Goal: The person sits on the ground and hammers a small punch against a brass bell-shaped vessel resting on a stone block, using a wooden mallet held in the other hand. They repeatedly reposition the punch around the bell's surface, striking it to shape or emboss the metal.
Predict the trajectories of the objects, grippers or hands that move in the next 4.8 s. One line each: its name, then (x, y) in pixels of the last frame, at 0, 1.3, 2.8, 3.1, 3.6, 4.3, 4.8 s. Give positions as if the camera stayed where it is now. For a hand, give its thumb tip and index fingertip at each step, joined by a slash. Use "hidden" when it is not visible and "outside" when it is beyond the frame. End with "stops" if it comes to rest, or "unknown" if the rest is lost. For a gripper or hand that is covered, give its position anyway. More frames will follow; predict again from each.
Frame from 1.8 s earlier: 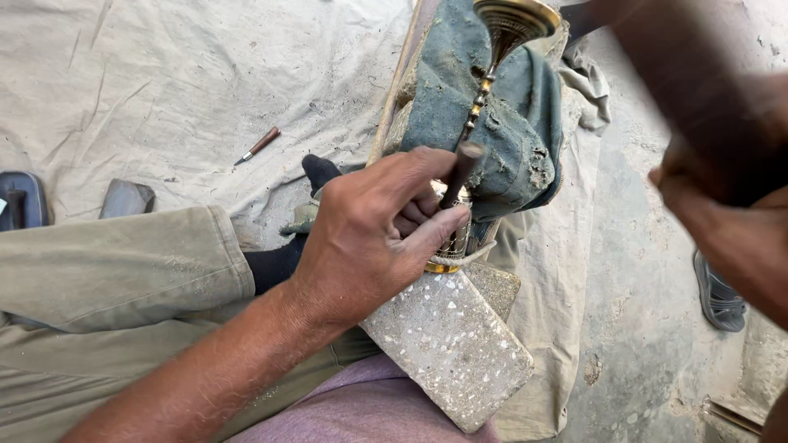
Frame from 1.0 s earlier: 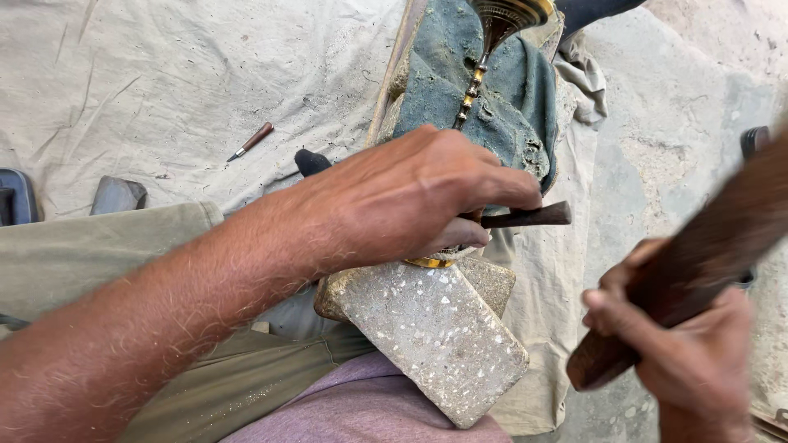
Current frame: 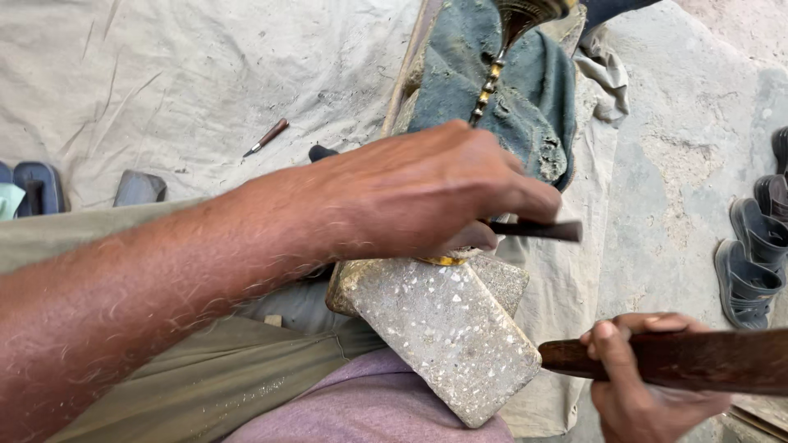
wooden mallet stick: (689, 361) (608, 135) (717, 223) (637, 139) (763, 129) (628, 226) (643, 241)
dark-handled engraving punch: (529, 229) (466, 187) (534, 191) (491, 167) (482, 158) (539, 200) (530, 160)
left hand: (511, 248)/(539, 226) (472, 225)/(466, 179) (504, 220)/(542, 170) (489, 205)/(495, 151) (483, 199)/(481, 153) (520, 220)/(549, 177) (514, 205)/(529, 158)
right hand: (601, 330)/(646, 324) (657, 186)/(677, 203) (622, 269)/(650, 233) (650, 230)/(658, 173) (671, 198)/(698, 179) (628, 287)/(677, 231) (622, 273)/(629, 228)

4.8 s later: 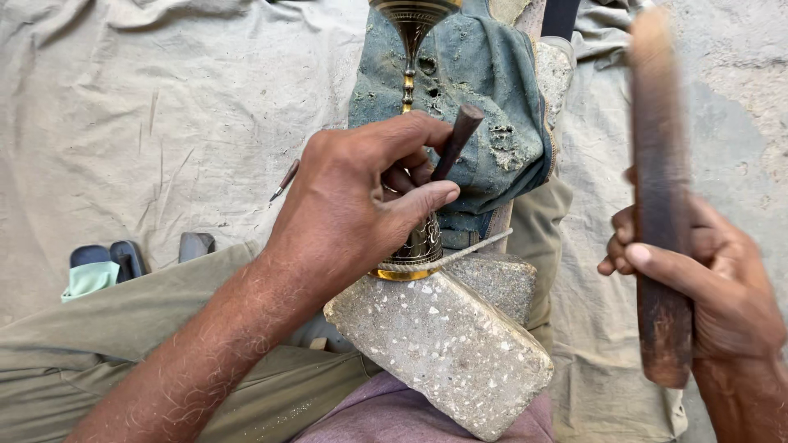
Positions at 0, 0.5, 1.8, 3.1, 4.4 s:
wooden mallet stick: (661, 203) (688, 159) (570, 141) (552, 165) (542, 316)
dark-handled engraving punch: (452, 148) (467, 150) (431, 177) (423, 224) hidden
left hand: (448, 200)/(450, 146) (458, 199)/(468, 137) (441, 214)/(426, 166) (444, 242)/(426, 213) (408, 286)/(371, 228)
right hand: (638, 248)/(645, 190) (608, 236)/(638, 174) (627, 186)/(616, 102) (654, 246)/(656, 148) (496, 82)/(526, 14)

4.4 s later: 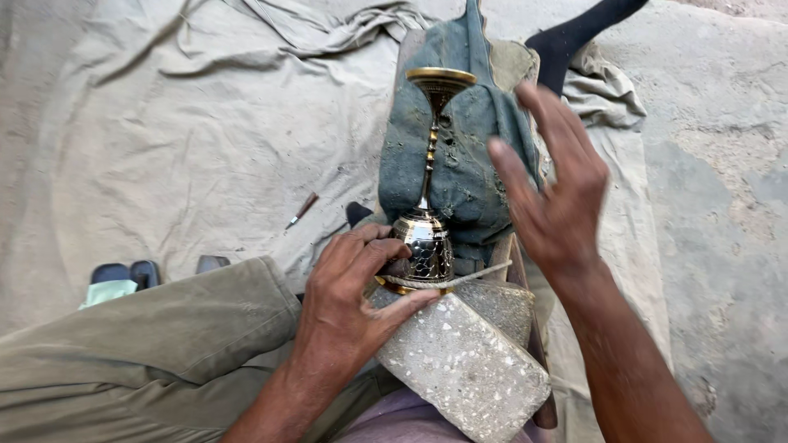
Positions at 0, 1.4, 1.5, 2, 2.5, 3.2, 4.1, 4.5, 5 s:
wooden mallet stick: (537, 338) (537, 338) (537, 338) (523, 295) (658, 282) (682, 343) (492, 80) (453, 116) (510, 138)
dark-handled engraving punch: hidden (399, 317) (397, 298) (388, 194) (454, 235) (447, 259) (361, 204) (365, 203) (396, 202)
left hand: (427, 303)/(400, 254) (415, 299)/(424, 281) (384, 275)/(394, 257) (399, 213)/(404, 188) (434, 265)/(464, 217) (414, 271)/(446, 250) (390, 226)/(364, 207) (393, 225)/(361, 202) (408, 236)/(388, 189)
right hand: (501, 150)/(523, 107) (451, 101)/(453, 66) (521, 134)/(534, 86) (519, 356)/(557, 292) (584, 344)/(619, 316) (600, 352)/(630, 341) (610, 160)/(598, 90) (614, 97)/(590, 52) (658, 155)/(636, 94)

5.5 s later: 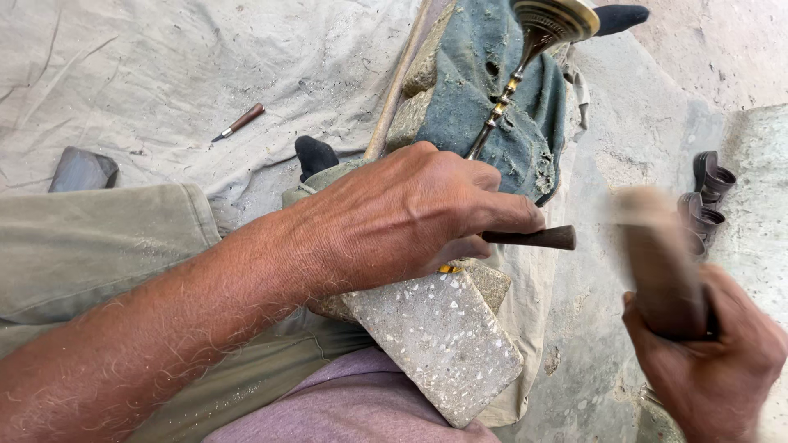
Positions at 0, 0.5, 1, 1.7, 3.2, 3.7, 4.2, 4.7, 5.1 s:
wooden mallet stick: (659, 265) (703, 305) (683, 353) (658, 226) (728, 291) (687, 329) (683, 328) (697, 401) (599, 342)
dark-handled engraving punch: (523, 237) (543, 211) (541, 247) (517, 195) (540, 209) (536, 259) (523, 219) (525, 266) (521, 291)
left hand: (489, 252)/(537, 223) (506, 245)/(568, 196) (493, 256)/(549, 242) (498, 220)/(532, 176) (507, 238)/(545, 196) (499, 246)/(526, 250) (488, 267)/(530, 218) (477, 272)/(527, 252) (498, 268)/(516, 284)
right hand: (636, 300)/(659, 290) (626, 321)/(675, 289) (572, 326)/(598, 323) (659, 307)/(669, 286) (655, 279)/(687, 265) (593, 302)/(617, 300) (587, 348)/(623, 319) (580, 370)/(609, 371) (556, 350)/(581, 353)

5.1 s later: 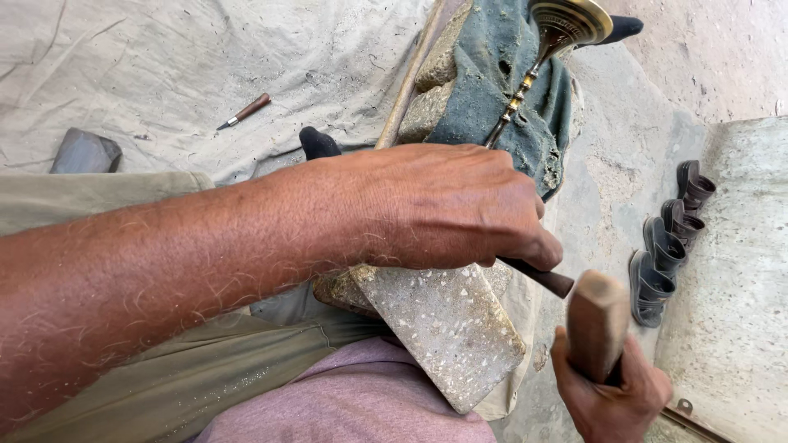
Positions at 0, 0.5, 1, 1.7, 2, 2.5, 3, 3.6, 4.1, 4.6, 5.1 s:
wooden mallet stick: (597, 330) (591, 307) (676, 279) (646, 266) (709, 278) (753, 124) (629, 58) (666, 68) (701, 207) (695, 312) (743, 172)
dark-handled engraving punch: (537, 273) (521, 251) (558, 185) (558, 220) (557, 189) (531, 144) (459, 121) (514, 131) (560, 182) (569, 196) (541, 137)
left hand: (516, 251)/(531, 267) (516, 246)/(547, 246) (513, 215)/(558, 171) (508, 230)/(571, 211) (516, 216)/(571, 179) (505, 187)/(532, 137) (482, 163)/(456, 143) (510, 181)/(516, 127) (523, 219)/(565, 171) (531, 219)/(578, 185) (512, 184)/(562, 122)
right hand: (556, 337)/(579, 340) (552, 336)/(573, 333) (564, 326)/(597, 294) (604, 286)/(624, 281) (629, 271)/(669, 250) (665, 222)/(690, 182) (706, 147)/(716, 84) (662, 137)/(653, 86) (633, 267)/(657, 250) (598, 284)/(627, 279) (646, 230)/(680, 198)

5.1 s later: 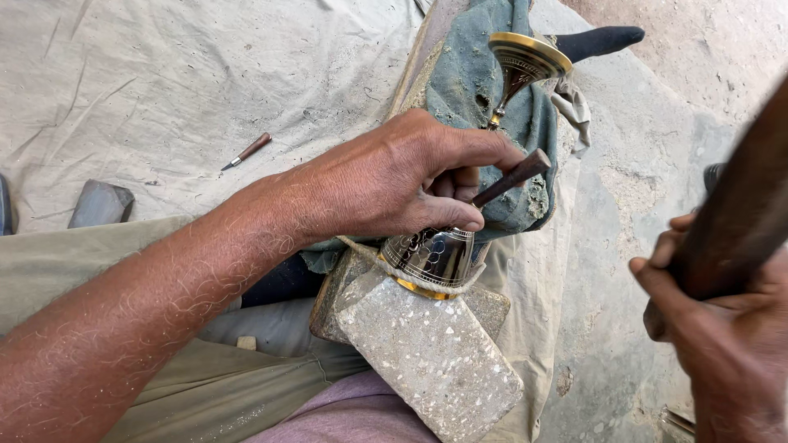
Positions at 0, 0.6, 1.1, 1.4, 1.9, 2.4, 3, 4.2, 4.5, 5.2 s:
wooden mallet stick: (739, 203) (703, 110) (640, 70) (662, 83) (712, 206) (681, 94) (736, 70) (584, 150) (618, 151) (675, 198)
dark-handled engraving punch: (505, 182) (474, 158) (447, 152) (478, 161) (528, 211) (440, 146) (456, 156) (474, 179) (482, 193) (493, 225)
left hand: (479, 230)/(526, 166) (466, 210)/(476, 159) (462, 199)/(443, 155) (475, 211)/(477, 161) (496, 244)/(532, 207) (453, 196)/(446, 155) (459, 209)/(460, 150) (467, 229)/(474, 168) (468, 240)/(482, 180) (472, 260)/(492, 211)
right hand: (640, 265)/(674, 231) (651, 211)/(661, 161) (658, 144)/(672, 86) (648, 171)/(651, 116) (610, 279)/(633, 269) (642, 190)/(673, 151) (650, 157)/(663, 103) (650, 214)/(649, 171) (650, 235)/(658, 201) (636, 279)/(650, 248)

